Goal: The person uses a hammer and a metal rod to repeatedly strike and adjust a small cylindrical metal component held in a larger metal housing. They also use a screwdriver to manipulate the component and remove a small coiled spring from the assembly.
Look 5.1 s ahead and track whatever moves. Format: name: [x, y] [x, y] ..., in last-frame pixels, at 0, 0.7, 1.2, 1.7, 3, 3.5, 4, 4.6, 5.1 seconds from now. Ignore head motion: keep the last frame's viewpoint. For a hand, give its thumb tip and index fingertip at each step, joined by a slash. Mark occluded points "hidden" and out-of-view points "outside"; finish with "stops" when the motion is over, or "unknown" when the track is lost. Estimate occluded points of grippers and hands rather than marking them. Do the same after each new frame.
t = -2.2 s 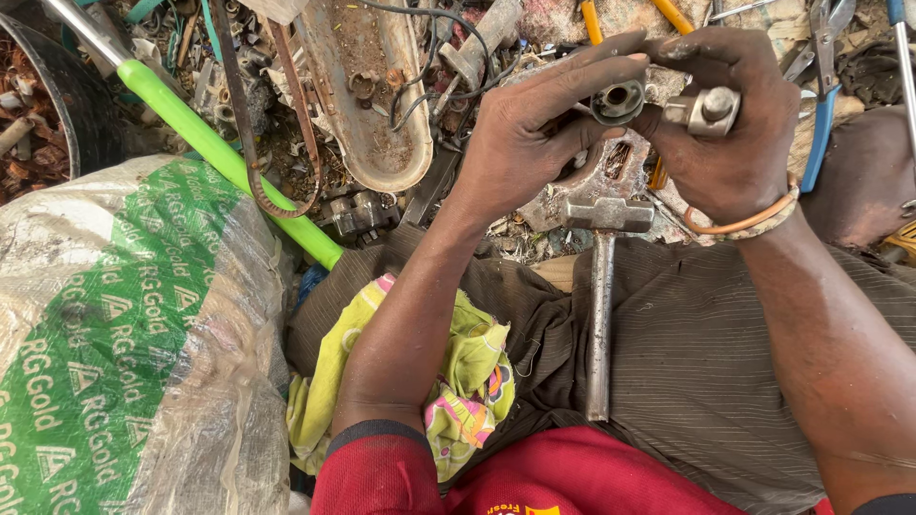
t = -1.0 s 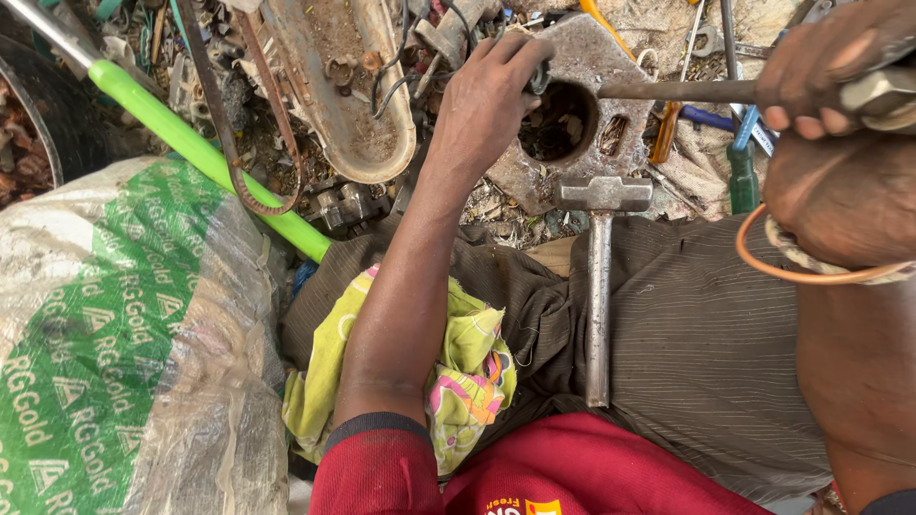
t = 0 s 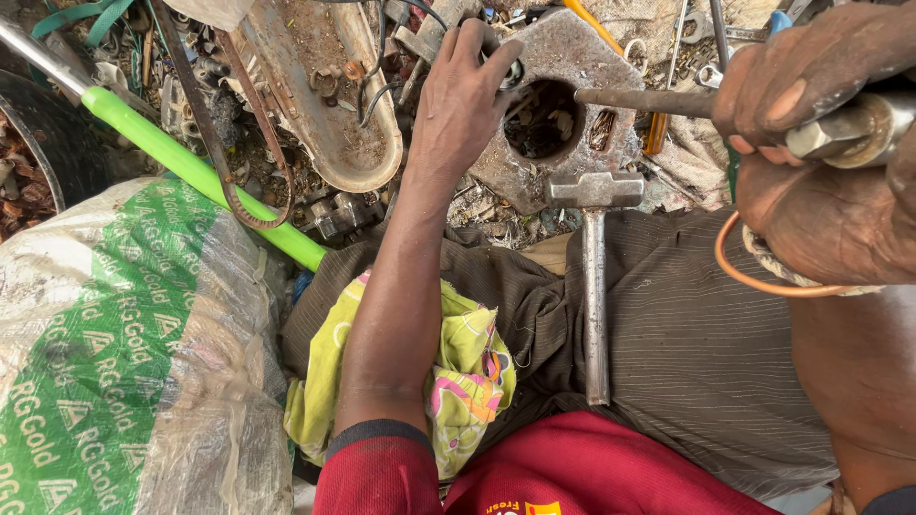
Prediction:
small cylindrical metal component: [510, 73] [521, 70] hidden hidden hidden hidden [502, 51] [504, 41] [507, 43]
metal rod with sliding socket head: [708, 104] [635, 70] [613, 76] [651, 53] [554, 7] [591, 41] outside outside outside
steel hammer: [595, 275] [595, 275] [595, 275] [595, 275] [609, 295] [587, 274] stops
left hand: [510, 96]/[516, 45] [539, 97]/[532, 49] [573, 90]/[551, 53] [568, 81]/[556, 64] [541, 66]/[530, 62] [537, 91]/[522, 27] [527, 89]/[517, 25] [525, 61]/[508, 13] [523, 68]/[513, 19]
right hand: outside/[768, 136] [786, 70]/[696, 51] [731, 91]/[639, 91] [565, 242]/[608, 215] [575, 248]/[602, 222] [550, 54]/[573, 31] outside outside outside

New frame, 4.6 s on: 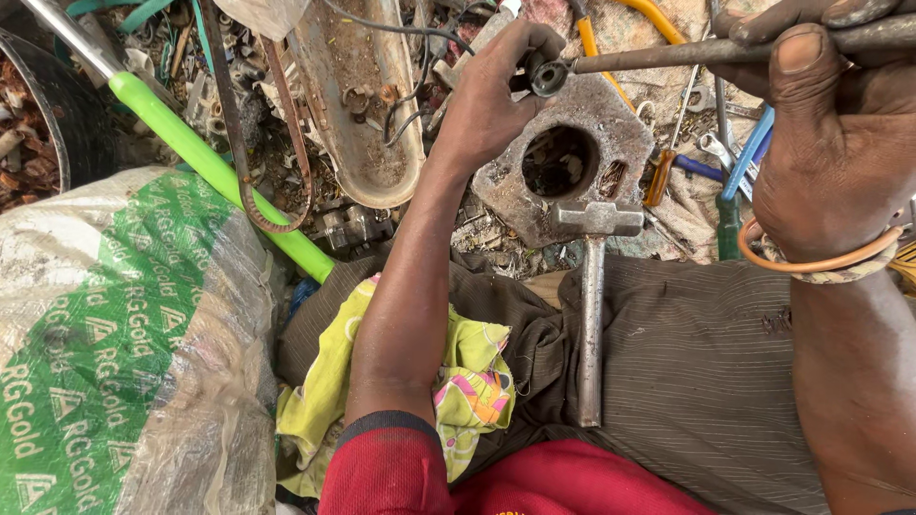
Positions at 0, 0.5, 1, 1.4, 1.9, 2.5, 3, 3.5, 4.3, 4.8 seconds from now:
metal rod with sliding socket head: [730, 51] [719, 65] [703, 72] [697, 96] [692, 113] [682, 84] [692, 79] [617, 25] [654, 35] [693, 19]
steel hammer: [593, 300] [593, 300] [593, 300] [593, 300] [593, 300] [599, 310] outside [736, 329] [605, 299] [605, 299]
left hand: [559, 97]/[553, 52] [557, 103]/[556, 58] [533, 105]/[551, 64] [552, 117]/[558, 69] [598, 110]/[593, 88] [596, 107]/[580, 104] [596, 113]/[583, 106] [588, 105]/[568, 108] [592, 112]/[591, 85] [552, 97]/[575, 55]
right hand: [795, 68]/[783, 55] [751, 66]/[757, 51] [641, 86]/[674, 74] [620, 103]/[651, 89] [618, 117]/[644, 97] [586, 278]/[582, 270] outside [730, 283]/[722, 281] [658, 31]/outside outside

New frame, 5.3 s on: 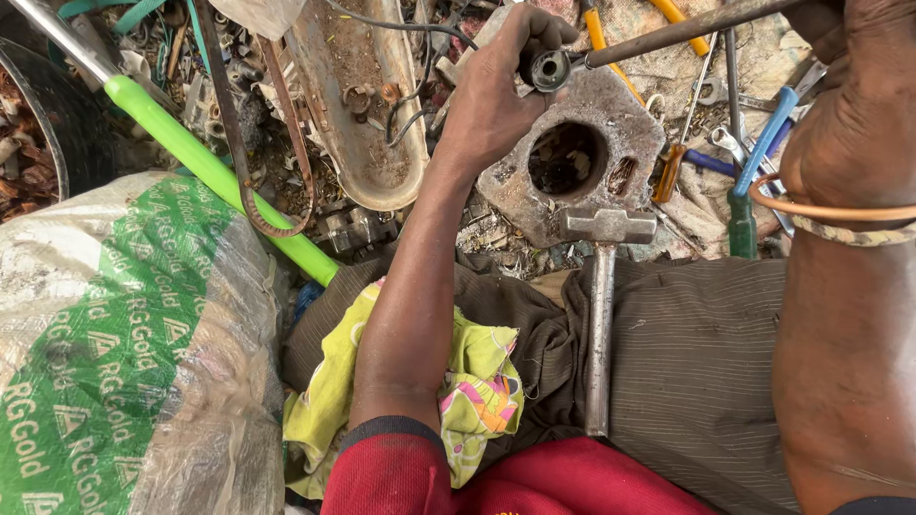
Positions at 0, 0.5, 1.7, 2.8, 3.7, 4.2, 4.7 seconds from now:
small cylindrical metal component: [547, 69] [553, 67] [575, 62] [570, 62] [565, 58] stops
metal rod with sliding socket head: [701, 24] [686, 30] [672, 33] [670, 30] [662, 37] [690, 49] [671, 47]
left hand: [572, 89]/[560, 41] [598, 90]/[590, 52] [602, 79]/[598, 39] [590, 95]/[590, 33] [594, 98]/[571, 31] stops
right hand: [860, 12]/[817, 12] [847, 20]/[807, 19] [862, 13]/[831, 13] [846, 40]/[829, 39] [813, 67]/[805, 65] [789, 30]/[788, 28] [760, 35]/[762, 31]

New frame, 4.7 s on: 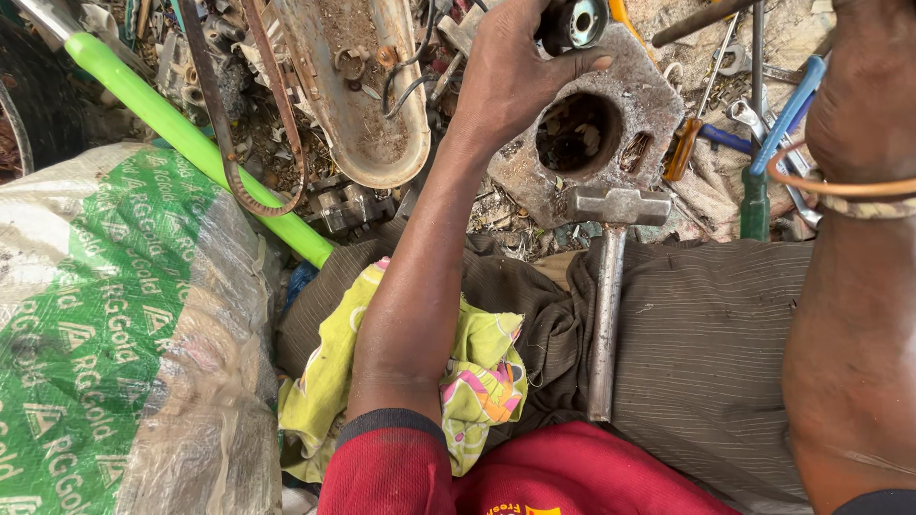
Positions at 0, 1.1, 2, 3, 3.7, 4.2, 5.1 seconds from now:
small cylindrical metal component: [575, 23] [563, 45] [567, 55] hidden hidden hidden [592, 64]
metal rod with sliding socket head: [708, 14] [681, 23] [798, 47] [763, 59] [765, 58] [743, 49] [852, 57]
steel hammer: [610, 289] [610, 289] [610, 289] [610, 289] outside [647, 297] [609, 323]
left hand: [608, 69]/outside [576, 78]/[573, 12] [573, 79]/[575, 24] [634, 76]/[606, 68] [622, 72]/[600, 65] [622, 75]/[596, 67] [626, 104]/[650, 12]
right hand: [814, 2]/outside [707, 43]/[724, 39] [701, 62]/[716, 52] [601, 258]/[658, 230] outside [623, 254]/[626, 240] [807, 118]/[829, 123]

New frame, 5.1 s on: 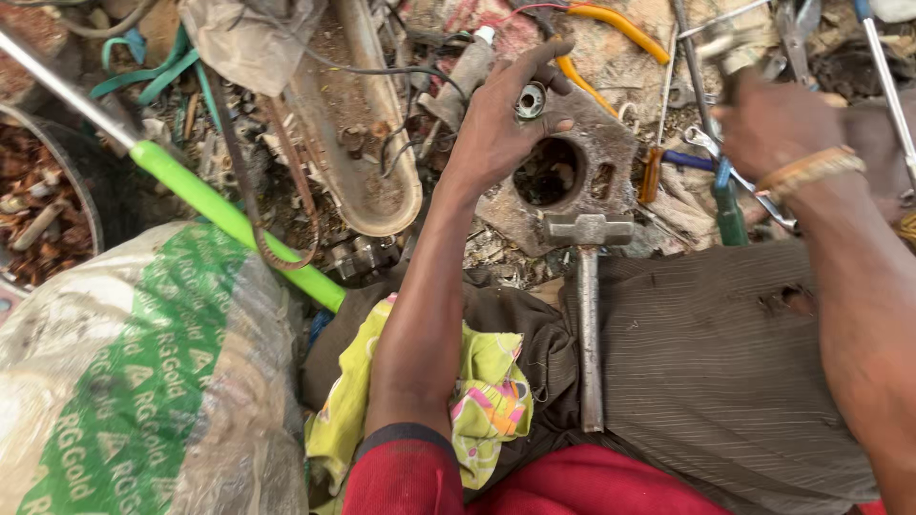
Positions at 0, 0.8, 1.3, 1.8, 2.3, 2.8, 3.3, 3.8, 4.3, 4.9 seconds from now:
small cylindrical metal component: [528, 100] [620, 78] [597, 92] [584, 117] [592, 130] [587, 135] [593, 105] [591, 98] [637, 71] [464, 45]
metal rod with sliding socket head: [737, 60] [714, 154] stops
left hand: [565, 127]/[565, 54] [536, 87]/[474, 2] [473, 79]/[415, 30] [473, 60]/[424, 12] [467, 65]/[420, 18] [496, 74]/[478, 32] [579, 139]/[569, 88] [565, 108]/[563, 84] [548, 85]/[515, 60] [497, 53]/[467, 25]
right hand: [736, 117]/[759, 118] [589, 99]/[606, 72] [563, 133]/[578, 94] [588, 135]/[602, 105] [572, 130]/[586, 105] [575, 136]/[602, 102] [622, 88]/[581, 92] [633, 86]/[592, 95] [670, 31]/[612, 77] [740, 99]/[751, 97]

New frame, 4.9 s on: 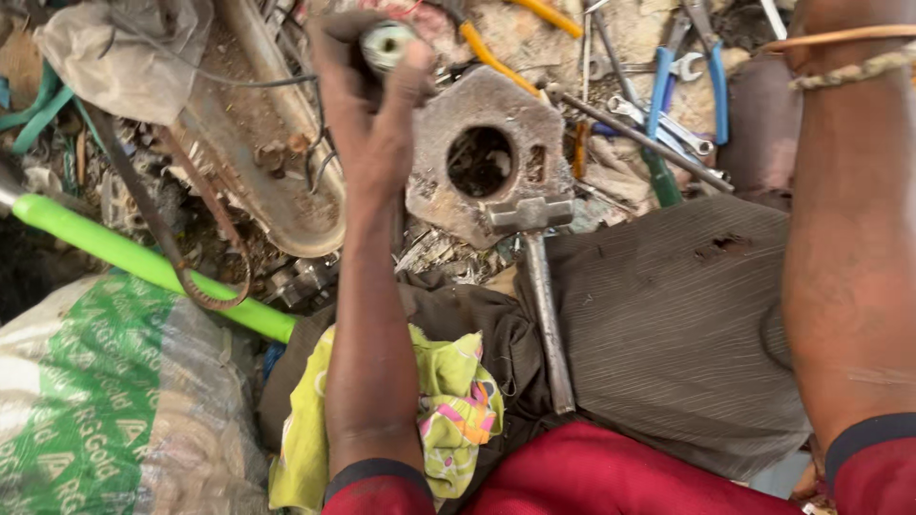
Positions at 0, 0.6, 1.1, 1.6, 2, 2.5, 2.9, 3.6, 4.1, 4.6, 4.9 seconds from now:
small cylindrical metal component: [386, 49] [386, 144] [443, 218] [503, 288] [458, 246] [384, 171] [360, 159] [361, 166] [368, 179] [376, 176] [377, 170]
screwdriver with amber handle: [584, 122] [615, 130] outside outside [703, 427] [735, 419] [646, 442] [626, 455] [628, 475] [614, 467] [600, 464]
left hand: [422, 53]/[387, 26] [421, 149]/[384, 88] [491, 226]/[436, 199] [550, 304]/[480, 269] [499, 272]/[439, 236] [354, 177]/[362, 133] [322, 154]/[341, 120] [313, 160]/[355, 137] [320, 161]/[371, 149] [331, 161]/[378, 148] [328, 161]/[380, 143]
right hand: [676, 70]/[687, 67] [575, 139]/[601, 92] [875, 55]/[833, 35] [665, 342]/[634, 284] [610, 295]/[592, 265] [620, 246]/[604, 207] [598, 261]/[593, 225] [597, 272]/[603, 236] [616, 274]/[622, 237] [610, 276]/[612, 235] [610, 265]/[608, 227]

